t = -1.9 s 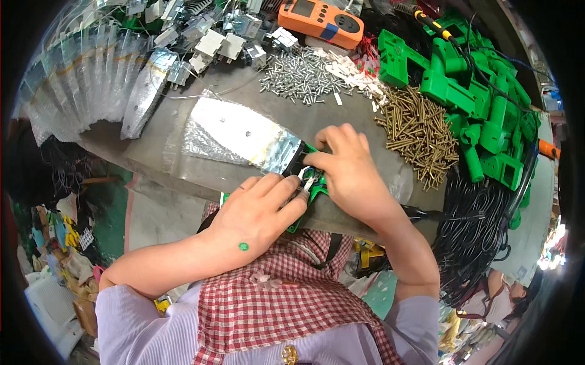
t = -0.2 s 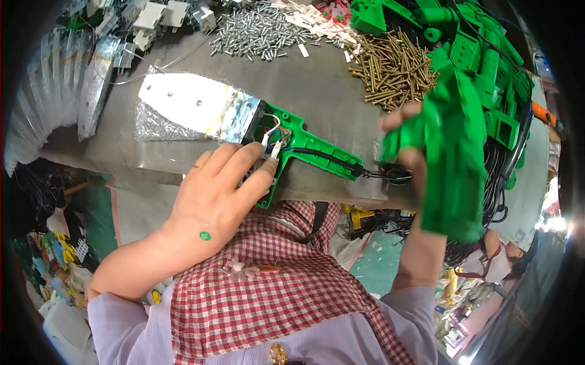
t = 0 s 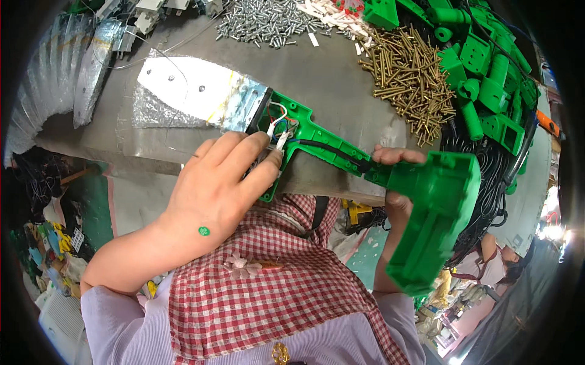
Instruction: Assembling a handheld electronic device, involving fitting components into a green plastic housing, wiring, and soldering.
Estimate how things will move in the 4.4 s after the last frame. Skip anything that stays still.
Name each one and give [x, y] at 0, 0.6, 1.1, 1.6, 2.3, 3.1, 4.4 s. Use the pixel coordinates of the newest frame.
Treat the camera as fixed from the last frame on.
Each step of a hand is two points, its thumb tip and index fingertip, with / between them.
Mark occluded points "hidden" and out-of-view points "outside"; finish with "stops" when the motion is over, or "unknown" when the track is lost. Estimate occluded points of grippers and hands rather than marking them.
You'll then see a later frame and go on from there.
green welding tool body with silver heating plate and cord: [245, 108] [246, 103] [230, 108] [233, 102] [228, 93] [225, 83] [232, 110]
green plastic housing cover: [437, 201] [324, 166] [304, 144] [284, 139] [281, 124] [277, 169] [279, 128]
left hand: [252, 184]/[272, 156] [258, 185]/[276, 156] [253, 191]/[257, 106] [252, 191]/[257, 101] [246, 175]/[250, 92] [345, 145]/[360, 81] [252, 203]/[256, 192]
right hand: [394, 196]/[406, 144] [337, 174]/[347, 139] [330, 159]/[341, 124] [267, 166]/[311, 90] [268, 144]/[307, 74] [314, 129]/[316, 109] [308, 202]/[304, 190]

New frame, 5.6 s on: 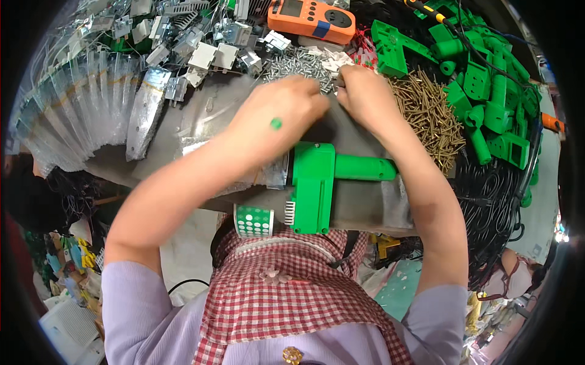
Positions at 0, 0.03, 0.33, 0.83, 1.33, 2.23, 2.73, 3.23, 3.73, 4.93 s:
green welding tool body with silver heating plate and cord: [277, 171] [277, 171] [277, 171] [286, 175] [283, 177] [293, 187] [299, 192] [270, 157] [248, 161] [274, 169]
green plastic housing cover: [317, 175] [317, 175] [317, 175] [314, 180] [313, 183] [322, 189] [323, 192] [318, 194] [300, 203] [303, 173]
black electric screwdriver: [532, 169] [532, 169] [532, 169] [532, 169] [532, 169] [532, 169] [532, 169] [532, 169] [562, 202] [426, 222]
long brass screw: hidden hidden hidden hidden hidden [351, 200] [328, 177] hidden hidden hidden
long brass screw: hidden hidden hidden hidden hidden [335, 145] [352, 132] hidden hidden hidden
left hand: [312, 122]/[317, 112] [310, 107]/[316, 102] [307, 103]/[309, 98] [377, 163]/[371, 149] [381, 170]/[370, 161] [338, 132]/[346, 131] [341, 135]/[355, 129] [334, 155]/[351, 155] [331, 174]/[326, 163] [355, 210]/[355, 192]
right hand: [345, 87]/[347, 81] [347, 87]/[350, 81] [392, 155]/[393, 143] [367, 183]/[373, 175] [399, 137]/[398, 132] [361, 206]/[366, 200] [344, 187]/[346, 181] [500, 190]/[506, 188] [540, 193]/[549, 194] [422, 256]/[487, 171]

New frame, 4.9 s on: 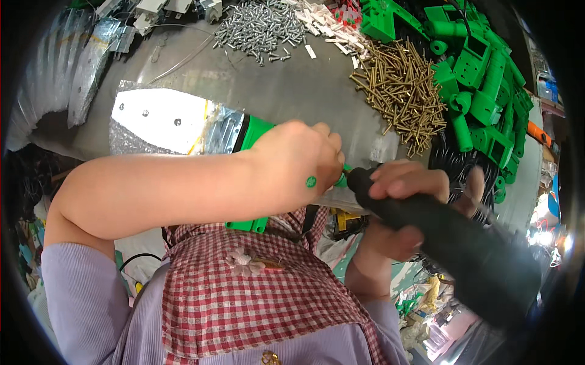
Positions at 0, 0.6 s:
green welding tool body with silver heating plate and cord: [226, 130] [234, 122]
black electric screwdriver: [457, 246] [439, 273]
right hand: [406, 259]/[486, 168] [396, 287]/[468, 176]

